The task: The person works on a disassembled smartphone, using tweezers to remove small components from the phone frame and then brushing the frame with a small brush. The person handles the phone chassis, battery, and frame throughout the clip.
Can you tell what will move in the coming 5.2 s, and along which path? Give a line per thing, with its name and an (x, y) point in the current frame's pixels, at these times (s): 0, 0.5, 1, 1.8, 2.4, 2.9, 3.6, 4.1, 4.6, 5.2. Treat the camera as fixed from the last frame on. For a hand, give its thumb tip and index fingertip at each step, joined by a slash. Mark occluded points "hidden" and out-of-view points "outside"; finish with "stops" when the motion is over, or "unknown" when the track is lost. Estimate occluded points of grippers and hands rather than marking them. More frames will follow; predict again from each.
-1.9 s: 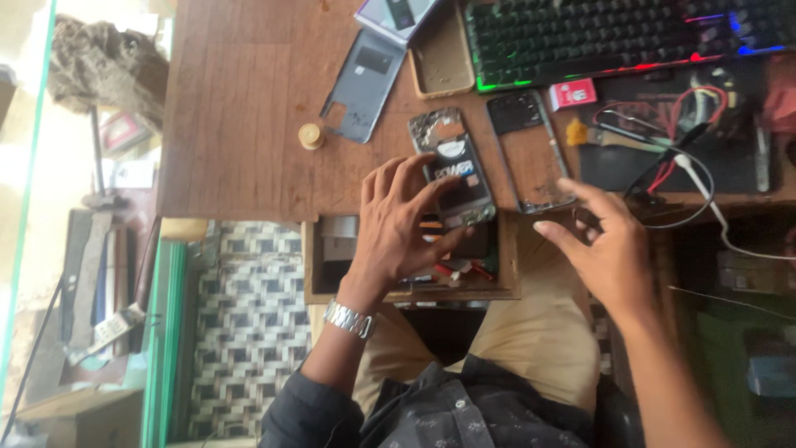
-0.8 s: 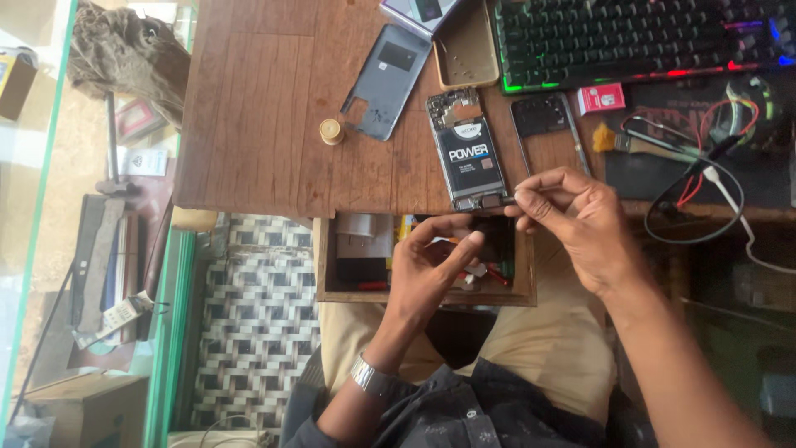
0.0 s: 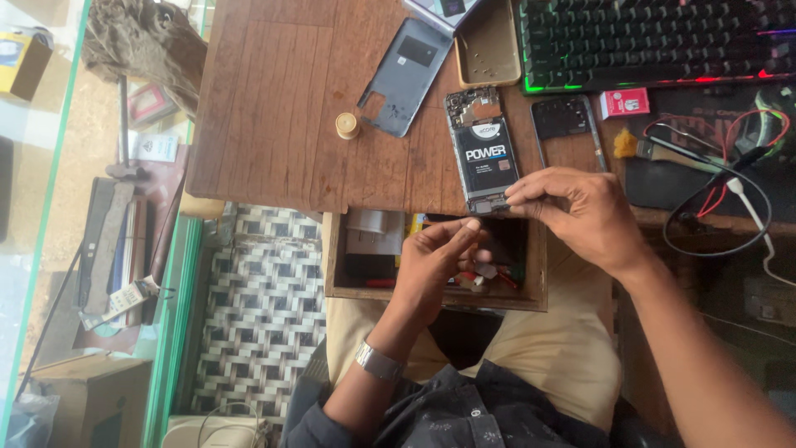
phone chassis with POWER battery: (483, 149) (483, 149) (483, 149) (483, 149) (475, 149) (474, 151) (472, 150) (469, 151) (473, 154) (479, 165)
small phone speaker module: (493, 203) (487, 201) (478, 200) (470, 200) (470, 200) (475, 201) (477, 203) hidden hidden hidden
left hand: (471, 226)/(481, 232) (471, 221)/(479, 225) (462, 215)/(474, 228) (460, 220)/(466, 228) (457, 200)/(464, 227) (458, 198)/(460, 223) (456, 198)/(461, 223) (458, 203)/(460, 227) (461, 206)/(464, 231) (473, 218)/(474, 234)
right hand: (517, 206)/(512, 197) (516, 202)/(506, 193) (508, 203)/(498, 195) (503, 200)/(488, 197) (504, 201)/(483, 199) (502, 215)/(493, 195) (494, 218)/(498, 201) (646, 213)/(707, 123) outside (527, 248)/(519, 238)

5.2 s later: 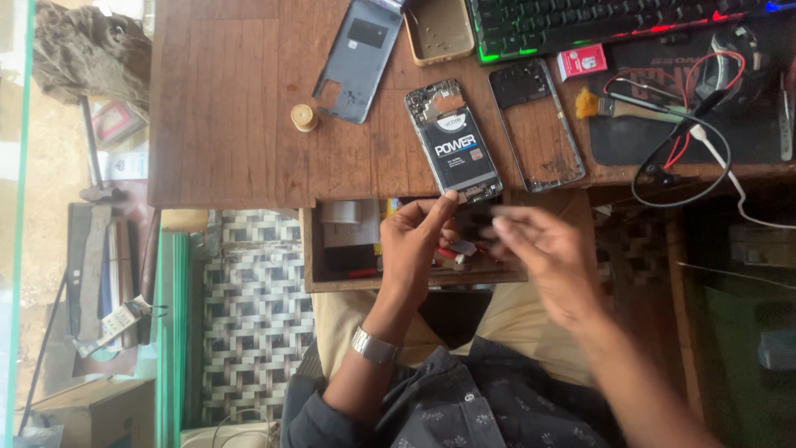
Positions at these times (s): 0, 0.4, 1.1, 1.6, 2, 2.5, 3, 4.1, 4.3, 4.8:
phone chassis with POWER battery: (454, 142) (456, 157) (452, 156) (452, 160) (459, 164) stops
left hand: (449, 196)/(453, 211) (458, 214)/(459, 225) (462, 216)/(461, 197) (458, 214)/(455, 195) (420, 176)/(414, 181) (451, 124)/(442, 103) (459, 128)/(456, 103) (448, 116)/(449, 98) (450, 116)/(450, 93) (429, 125)/(452, 107)
right hand: (506, 219)/(498, 209) (491, 199)/(486, 198) (494, 207)/(488, 201) (490, 208)/(484, 205) (497, 209)/(491, 205) (497, 212)/(492, 210) (497, 213)/(493, 211) (465, 323)/(471, 311) (413, 361)/(421, 351) (412, 363)/(412, 346)

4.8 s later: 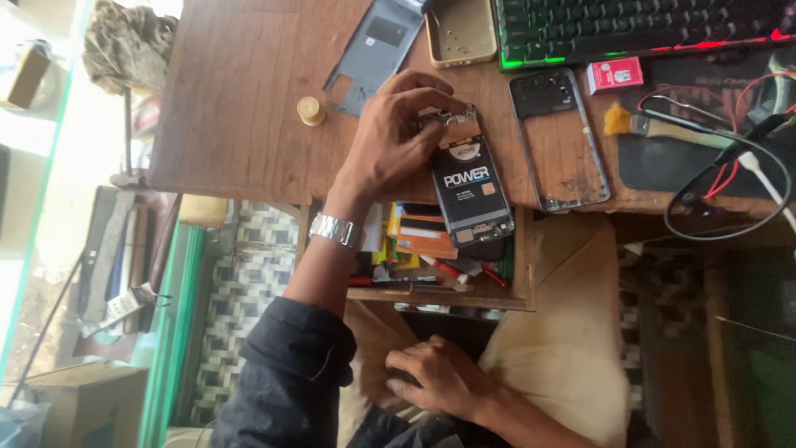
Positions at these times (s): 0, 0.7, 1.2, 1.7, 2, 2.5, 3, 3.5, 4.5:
left hand: (431, 128)/(458, 111) (429, 139)/(470, 128) (423, 127)/(451, 113) (442, 124)/(445, 96) (443, 125)/(447, 98) (426, 123)/(435, 62) (393, 89)/(403, 56) (401, 92)/(408, 68) (455, 127)/(439, 100)
right hand: (393, 388)/(396, 370) (434, 329)/(469, 261) (502, 205)/(551, 127) (483, 174)/(487, 144) (481, 168)/(475, 148) (481, 134)/(472, 115) (479, 137)/(472, 121) (483, 126)/(463, 108) (490, 278)/(490, 236)

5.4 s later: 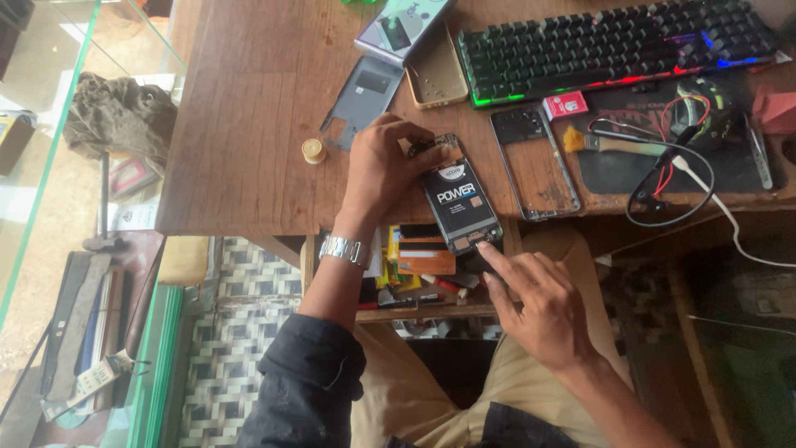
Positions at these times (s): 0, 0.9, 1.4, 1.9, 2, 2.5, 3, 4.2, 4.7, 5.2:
left hand: (442, 152)/(428, 135) (429, 143)/(424, 123) (396, 148)/(398, 129) (403, 156)/(408, 141) stops
right hand: (487, 279)/(481, 243) (478, 267)/(484, 227) (472, 163)/(452, 146) (474, 163)/(453, 146) (469, 162)/(449, 149) (495, 167)/(490, 133) (575, 226)/(597, 184) (536, 323)/(617, 262) (468, 337)/(473, 298) (472, 331)/(473, 293)

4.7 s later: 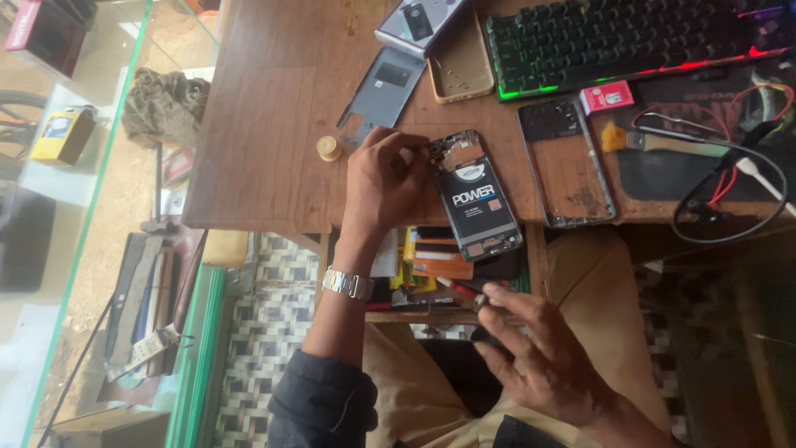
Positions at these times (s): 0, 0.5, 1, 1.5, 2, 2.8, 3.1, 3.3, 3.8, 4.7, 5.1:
phone chassis with POWER battery: (474, 195) (475, 196) (475, 196) (472, 196) (475, 193) (481, 209) (486, 213) (486, 214) (456, 197) (387, 163) (383, 163)
black hollow phone frame: (566, 164) (566, 164) (566, 164) (566, 164) (566, 164) (570, 179) (569, 174) (565, 177) (556, 183) (500, 176) (474, 167)
left hand: (423, 152)/(424, 140) (423, 153)/(425, 143) (424, 152)/(424, 142) (408, 160)/(406, 138) (465, 247)/(451, 240) (498, 250)/(469, 229) (492, 243)/(482, 227) (484, 240)/(481, 229) (455, 232)/(452, 215) (384, 194)/(387, 176) (391, 194)/(356, 173)
right hand: (480, 350)/(483, 313) (485, 344)/(485, 307) (495, 333)/(497, 305) (561, 292)/(537, 278) (610, 214)/(598, 225) (606, 234)/(600, 230) (609, 233)/(597, 228) (614, 230)/(597, 226) (618, 228)/(599, 223) (548, 223)/(534, 219) (498, 224)/(489, 229)

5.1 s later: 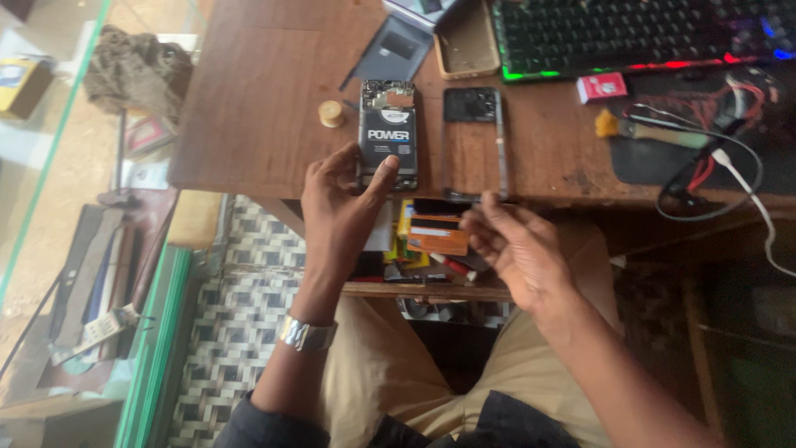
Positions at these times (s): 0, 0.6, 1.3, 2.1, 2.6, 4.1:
left hand: (395, 165)/(357, 143) (380, 204)/(340, 164) (306, 357)/(298, 340) outside/(295, 433) (298, 442)/(298, 415) (465, 193)/(451, 142)
right hand: (495, 203)/(483, 209) (542, 279)/(546, 271) (552, 262)/(558, 251) outside/(650, 432) (668, 442)/(656, 401) (468, 315)/(470, 280)

